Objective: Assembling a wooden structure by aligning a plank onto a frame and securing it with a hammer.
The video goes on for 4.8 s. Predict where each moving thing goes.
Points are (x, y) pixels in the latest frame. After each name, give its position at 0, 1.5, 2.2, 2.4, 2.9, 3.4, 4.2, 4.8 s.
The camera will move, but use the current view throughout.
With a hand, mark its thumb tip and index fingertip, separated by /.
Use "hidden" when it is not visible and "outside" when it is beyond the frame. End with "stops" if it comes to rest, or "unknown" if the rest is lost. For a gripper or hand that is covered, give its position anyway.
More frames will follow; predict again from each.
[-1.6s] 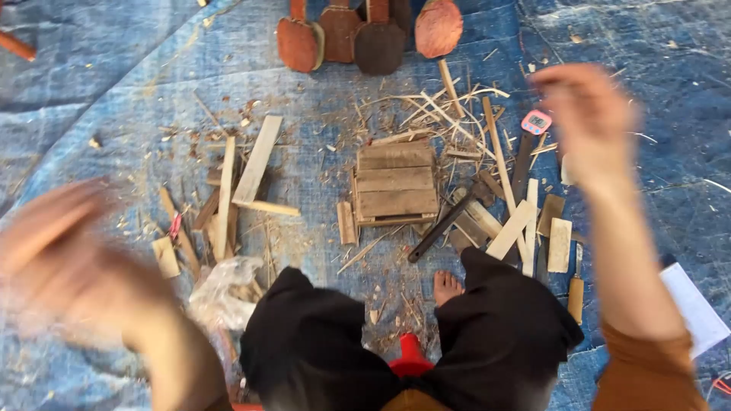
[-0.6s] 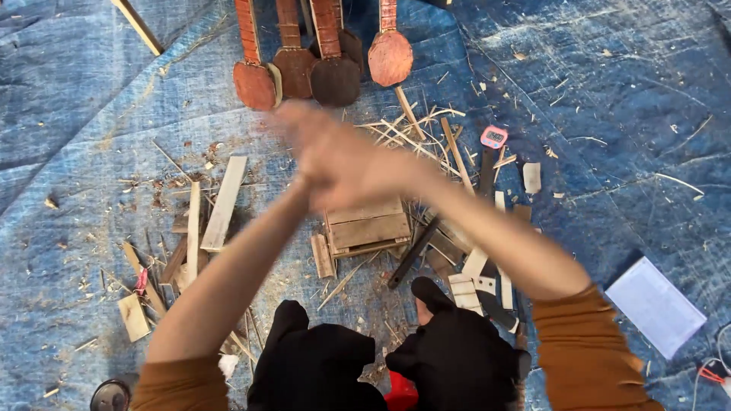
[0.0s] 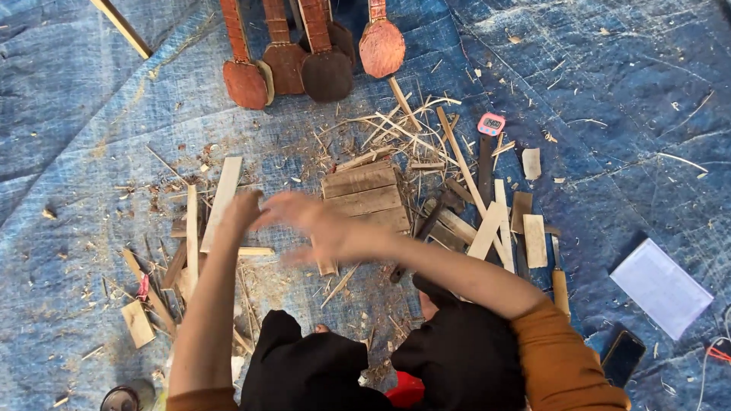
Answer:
long pale plank with attached leg (L-shaped frame): (224, 196) (224, 196) (224, 196) (224, 196) (165, 160) (185, 172) (198, 164) (299, 181)
dark claw hammer: (423, 232) (460, 247) (462, 253) (461, 251) (450, 239) stops
left hand: (267, 212)/(261, 199) (329, 278)/(332, 272) (194, 301)/(173, 301) (192, 294)/(183, 303) (234, 237)/(186, 257) (225, 244)/(182, 254) (218, 251)/(183, 243) (264, 237)/(249, 207)
right hand: (288, 267)/(260, 220) (441, 285)/(446, 283) (428, 311)/(425, 295) (437, 289)/(446, 294) (464, 267)/(473, 269) (488, 265)/(493, 264) (487, 253)/(485, 255) (388, 199)/(387, 200)

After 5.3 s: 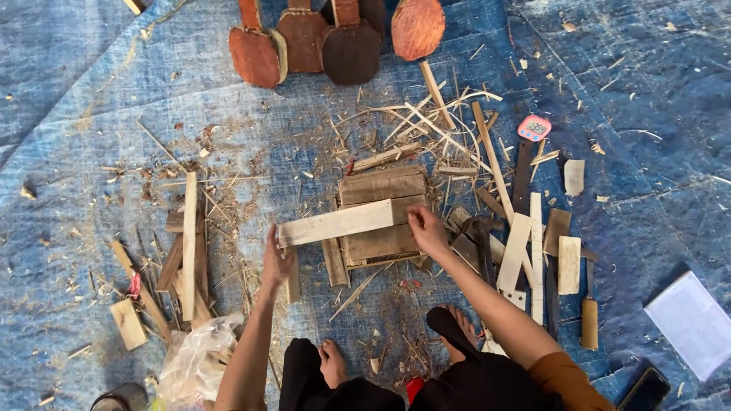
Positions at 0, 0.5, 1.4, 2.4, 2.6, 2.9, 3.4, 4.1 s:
short pale wooden plank: (513, 252) (513, 252) (521, 208) (406, 210) (406, 207) (406, 212) (405, 218) (404, 219)
left hand: (290, 250)/(274, 221) (297, 252)/(266, 229) (312, 244)/(304, 227) (384, 215)/(388, 186) (384, 213)/(383, 185) (389, 213)/(388, 182) stops
right hand: (412, 210)/(409, 208) (473, 243)/(467, 239) (503, 239)/(512, 234) (414, 248)/(416, 228) (414, 251)/(416, 227) (413, 254)/(416, 228) stops

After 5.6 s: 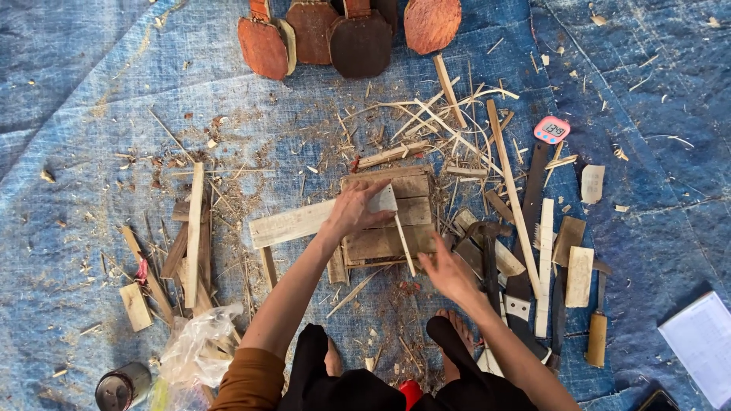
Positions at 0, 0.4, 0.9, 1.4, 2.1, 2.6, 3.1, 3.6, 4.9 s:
long pale plank with attached leg (L-shaped frame): (320, 218) (323, 215) (322, 218) (320, 218) (321, 211) (318, 212) (321, 216) (324, 216) (339, 215)
short pale wooden plank: (403, 237) (403, 237) (403, 237) (402, 222) (400, 212) (399, 220) (398, 222) (406, 230) (405, 222)
left hand: (392, 214)/(389, 180) (396, 213)/(393, 180) (394, 215)/(391, 181) (393, 214)/(391, 181) (393, 211)/(390, 177) (390, 211)/(386, 177) (390, 211)/(387, 179) (397, 213)/(392, 179) (352, 176)/(350, 154)
right hand: (422, 256)/(433, 236) (493, 255)/(497, 250) (436, 218)/(434, 206) (395, 219)/(396, 181) (390, 212)/(394, 177) (390, 212)/(394, 183) (391, 214)/(396, 187) (506, 257)/(511, 245) (402, 228)/(390, 194)

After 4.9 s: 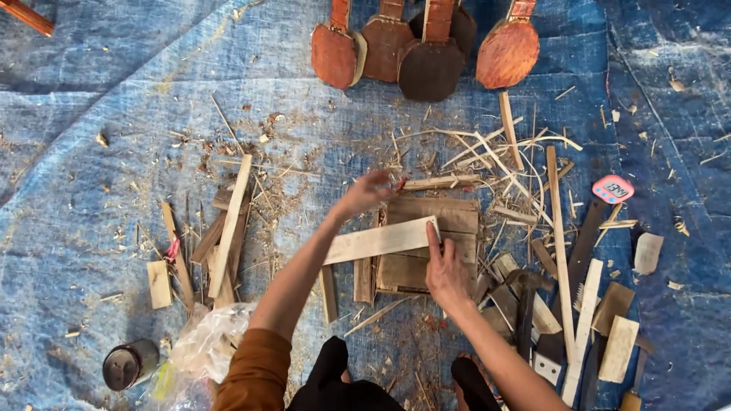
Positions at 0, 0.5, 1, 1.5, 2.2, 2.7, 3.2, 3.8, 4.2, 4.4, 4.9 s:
long pale plank with attached leg (L-shaped frame): (380, 240) (380, 240) (380, 240) (380, 240) (380, 240) (380, 240) (366, 243) (367, 248) (368, 248) (374, 254) (365, 279)
short pale wooden plank: (439, 253) (433, 249) (425, 248) (426, 247) (428, 255) (441, 252) (433, 266) (442, 261) (440, 269) (447, 266) (438, 261)
left hand: (393, 197)/(394, 174) (344, 133)/(340, 119) (344, 133)/(345, 131) (354, 133)/(353, 130) (351, 156)/(350, 153) (292, 291)/(295, 280) (322, 292)/(316, 297) (299, 287)/(291, 293) (299, 293)/(291, 298) (300, 302)/(291, 308) (298, 321)/(289, 325)
right hand: (435, 258)/(429, 223) (433, 259)/(424, 221) (426, 263)/(415, 225) (425, 262)/(416, 225) (424, 261)/(418, 224) (435, 251)/(433, 216) (429, 264)/(426, 226) (436, 266)/(438, 227) (433, 270)/(450, 235) (441, 270)/(453, 238) (431, 266)/(440, 235)

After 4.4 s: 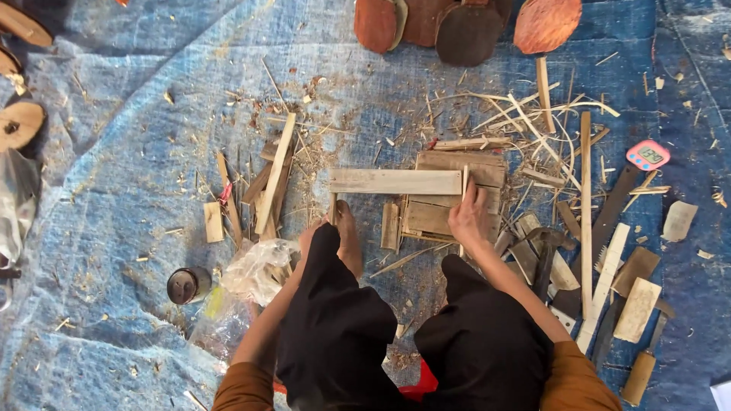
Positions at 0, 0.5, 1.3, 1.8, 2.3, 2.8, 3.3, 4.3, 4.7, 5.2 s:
long pale plank with attached leg (L-shaped frame): (395, 182) (385, 181) (378, 181) (380, 192) (371, 163) (376, 166) (367, 166) (371, 173) stops
short pale wooden plank: (464, 203) (455, 199) (449, 196) stops
left hand: (329, 233)/(321, 239) (328, 227)/(320, 236) (318, 242)/(309, 242) (321, 243)/(312, 241) (322, 228)/(311, 224) (317, 191)/(296, 184) (412, 171)/(411, 138) (414, 186)/(414, 158) (413, 187)/(415, 159) (430, 178)/(425, 159)
right hand: (458, 206)/(470, 176) (449, 204)/(458, 175) (445, 201)/(452, 175) (445, 199)/(453, 175) (440, 198)/(449, 176) (442, 207)/(450, 184) (442, 204)/(449, 178) (442, 206)/(452, 177) (445, 205)/(458, 166) (445, 209)/(450, 166)

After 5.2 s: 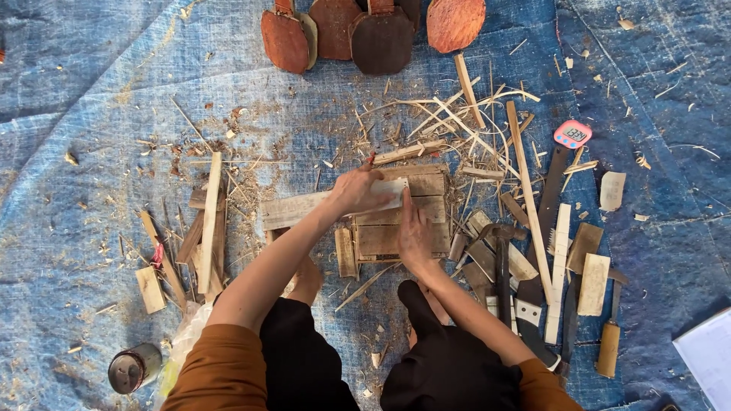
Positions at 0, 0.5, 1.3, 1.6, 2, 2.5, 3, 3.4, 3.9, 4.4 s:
left hand: (388, 200)/(381, 180) (390, 186)/(392, 180) (395, 181)/(400, 177) stops
right hand: (409, 229)/(406, 186) (410, 228)/(412, 190) (405, 226)/(408, 187) (397, 223)/(415, 190) (397, 219)/(414, 189) (397, 222)/(409, 190) (397, 225)/(412, 192) (403, 229)/(410, 189) stops

